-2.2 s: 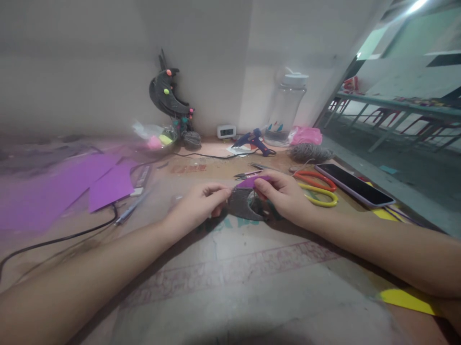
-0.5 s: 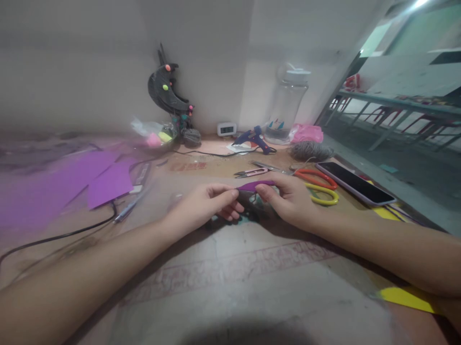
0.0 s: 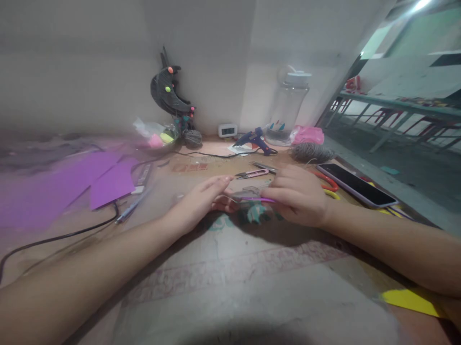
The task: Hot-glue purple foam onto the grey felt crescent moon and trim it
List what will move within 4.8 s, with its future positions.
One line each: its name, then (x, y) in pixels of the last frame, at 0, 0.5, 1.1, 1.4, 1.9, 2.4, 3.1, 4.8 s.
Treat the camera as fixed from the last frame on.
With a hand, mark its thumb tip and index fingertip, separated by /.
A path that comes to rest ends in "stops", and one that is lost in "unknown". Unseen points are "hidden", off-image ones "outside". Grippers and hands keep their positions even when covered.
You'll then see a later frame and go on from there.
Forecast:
grey crescent moon with purple tip: (241, 199) (229, 186) (228, 193) (232, 198) (223, 193) (220, 179) (221, 180) hidden
blue hot glue gun: (256, 140) (256, 140) (256, 140) (256, 140) (256, 140) (256, 140) (256, 140) (278, 176)
left hand: (234, 180)/(236, 179) (227, 175)/(229, 170) (226, 181)/(228, 178) (233, 188)/(236, 184) (224, 179)/(225, 177) (218, 170)/(220, 168) (227, 181)/(226, 179) unknown
right hand: (263, 202)/(259, 204) (259, 185)/(254, 181) (257, 192)/(243, 192) (255, 197)/(246, 200) (254, 182)/(259, 180) (256, 188)/(252, 180) (241, 212)/(246, 207) (263, 184)/(268, 184)

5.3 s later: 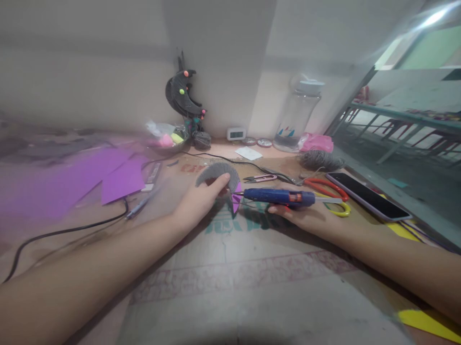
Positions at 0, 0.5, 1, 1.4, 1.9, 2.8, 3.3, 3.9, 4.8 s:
blue hot glue gun: (278, 198) (276, 200) (275, 200) (274, 200) (276, 198) (279, 193) (281, 191) (282, 187) (298, 140)

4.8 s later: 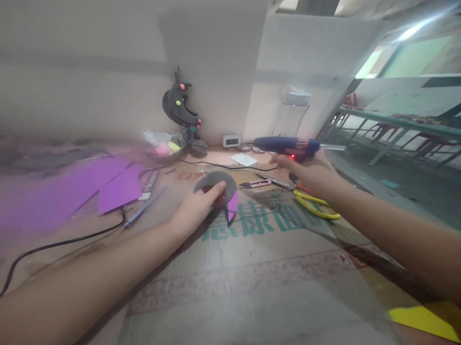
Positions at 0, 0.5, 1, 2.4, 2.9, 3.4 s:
grey crescent moon with purple tip: (221, 179) (221, 180) hidden (226, 186) (228, 186) (231, 190)
blue hot glue gun: (287, 148) (256, 149) (260, 152) stops
right hand: (274, 155)/(273, 158) (254, 154)/(259, 155) (249, 202)/(250, 197) (256, 193)/(251, 180) (247, 209)/(241, 194) (246, 207)/(241, 198)

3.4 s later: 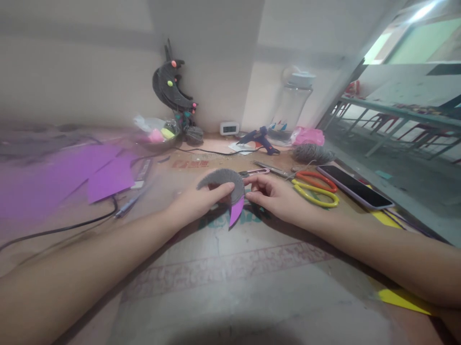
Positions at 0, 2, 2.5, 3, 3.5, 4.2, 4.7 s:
right hand: (244, 195)/(239, 187) (258, 178)/(256, 184) (245, 198)/(241, 196) (245, 198)/(245, 199) (252, 185)/(245, 183) (244, 192)/(240, 189) (241, 197)/(242, 203)

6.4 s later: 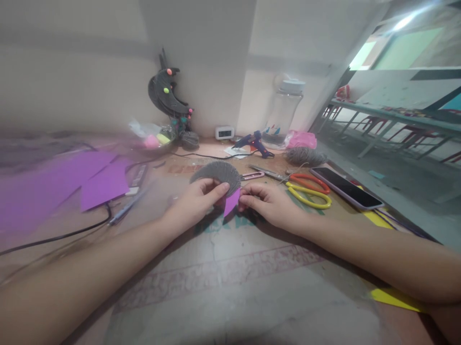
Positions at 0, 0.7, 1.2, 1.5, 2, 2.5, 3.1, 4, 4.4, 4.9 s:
grey crescent moon with purple tip: (223, 172) (225, 172) (228, 173) (226, 177) (218, 176) (216, 174) (212, 172) stops
blue hot glue gun: (254, 143) (254, 143) (254, 143) (254, 143) (254, 143) (254, 143) (254, 143) (253, 140) (261, 131) (280, 183)
left hand: (230, 183)/(222, 198) (233, 187)/(226, 200) (227, 182)/(225, 199) (229, 183)/(228, 193) (229, 183)/(224, 191) (224, 179)/(221, 188) (222, 177)/(217, 189) (222, 178)/(215, 191) (222, 177)/(216, 192) (220, 176)/(216, 185)
right hand: (239, 198)/(241, 208) (235, 197)/(244, 209) (239, 197)/(245, 207) (245, 196)/(246, 200) (241, 208)/(240, 195) (270, 156)/(264, 155) (272, 146)/(263, 143) (253, 151)/(256, 146) (258, 144)/(261, 149) (267, 192)/(270, 190)

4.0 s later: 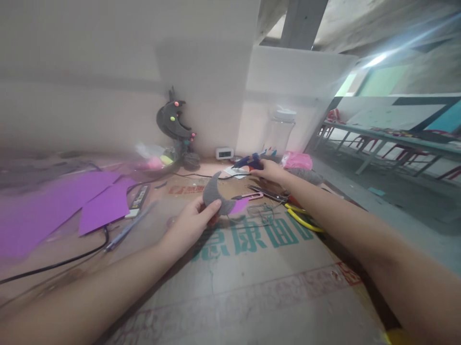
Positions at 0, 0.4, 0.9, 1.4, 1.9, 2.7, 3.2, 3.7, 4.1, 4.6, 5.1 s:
blue hot glue gun: (251, 162) (259, 155) (276, 211) (267, 219) (265, 220) (265, 220) (266, 220) (267, 220) (267, 218) (268, 216) (268, 213)
right hand: (251, 172)/(254, 167) (256, 166)/(259, 170) (265, 216)/(269, 213) (260, 225)/(262, 222) (258, 225)/(265, 224) (258, 226)/(264, 224) (259, 226)/(264, 224) (260, 224)/(267, 224) (260, 223)/(268, 223) (260, 220)/(260, 215) (260, 219)/(262, 215)

